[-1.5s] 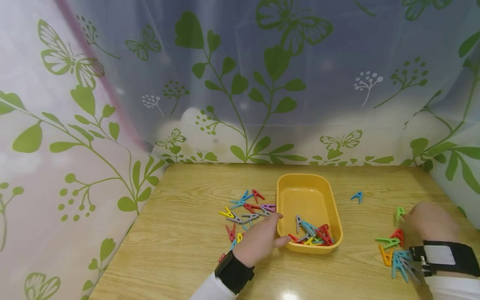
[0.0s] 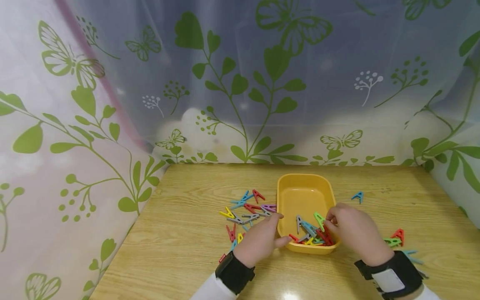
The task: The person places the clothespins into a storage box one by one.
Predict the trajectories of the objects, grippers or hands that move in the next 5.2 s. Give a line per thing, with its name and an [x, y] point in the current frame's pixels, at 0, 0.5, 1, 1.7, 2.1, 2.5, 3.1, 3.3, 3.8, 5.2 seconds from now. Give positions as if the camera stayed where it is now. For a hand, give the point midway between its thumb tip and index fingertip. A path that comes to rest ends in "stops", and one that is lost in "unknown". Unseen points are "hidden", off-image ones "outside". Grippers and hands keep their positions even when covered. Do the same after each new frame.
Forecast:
light green clothespin: [320, 221] [316, 226] stops
right hand: [322, 220] [319, 224] [317, 226] [316, 224] [317, 219] [328, 208] [354, 200] [355, 200] [356, 203] [362, 198]

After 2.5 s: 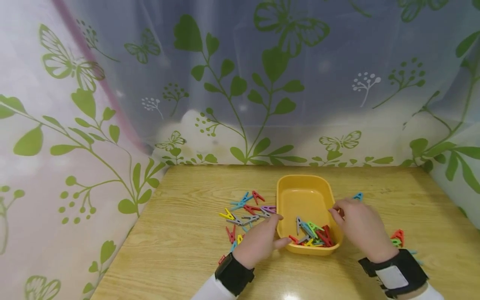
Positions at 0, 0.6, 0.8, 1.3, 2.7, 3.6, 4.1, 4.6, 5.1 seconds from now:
blue clothespin: [359, 197] [358, 197] [358, 197] [357, 197] [357, 197] [328, 191] [317, 207] [314, 222] [315, 227]
right hand: [327, 209] [353, 201] [355, 201] [355, 204] [361, 198] [332, 193] [321, 208] [317, 218] [316, 222]

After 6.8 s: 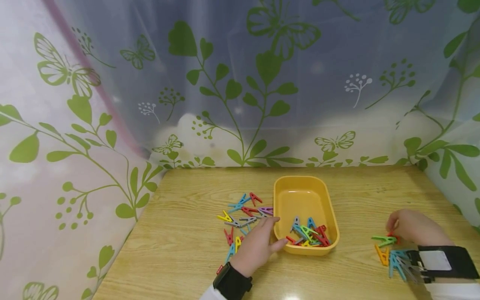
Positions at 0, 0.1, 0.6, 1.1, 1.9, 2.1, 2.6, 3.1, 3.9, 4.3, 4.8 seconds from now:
red clothespin: [392, 232] [391, 232] [387, 231] [388, 221] [339, 212] [323, 221] [316, 233] [315, 235] [315, 238] [319, 240] [319, 240]
right hand: [384, 228] [383, 229] [378, 229] [378, 222] [330, 206] [313, 215] [307, 226] [308, 230] [307, 236] [319, 223] [360, 220]

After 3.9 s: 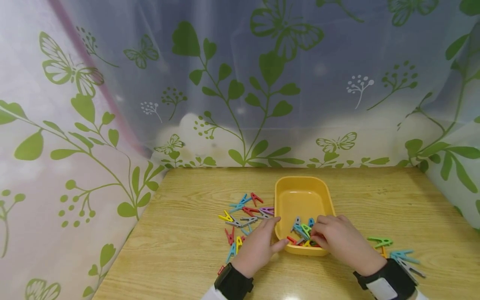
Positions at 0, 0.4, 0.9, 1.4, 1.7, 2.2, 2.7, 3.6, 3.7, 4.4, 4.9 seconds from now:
light blue clothespin: [402, 255] [402, 255] [402, 255] [402, 255] [402, 255] [402, 255] [405, 241] [317, 227] [316, 230] [310, 239] [309, 241]
right hand: [308, 236] [320, 223] [361, 221] [395, 239] [405, 247] [403, 250] [406, 233] [320, 222] [317, 224] [314, 235] [325, 231]

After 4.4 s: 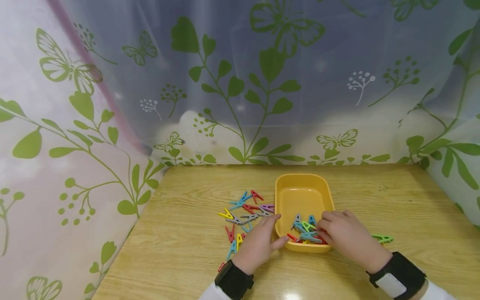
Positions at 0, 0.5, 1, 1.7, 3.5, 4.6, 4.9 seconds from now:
gray clothespin: hidden hidden hidden [409, 268] hidden [328, 215] [319, 221]
right hand: [314, 232] [325, 229] [358, 225] [392, 253] unknown

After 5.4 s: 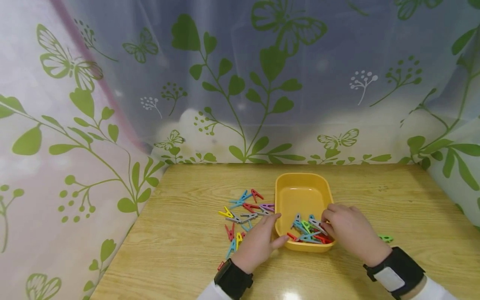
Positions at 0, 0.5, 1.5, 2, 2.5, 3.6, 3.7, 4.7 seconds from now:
light blue clothespin: [396, 265] [396, 265] [396, 265] [396, 265] [396, 265] [397, 257] [397, 255] [329, 212]
right hand: [319, 222] [319, 224] [336, 226] [367, 231] [389, 257] unknown

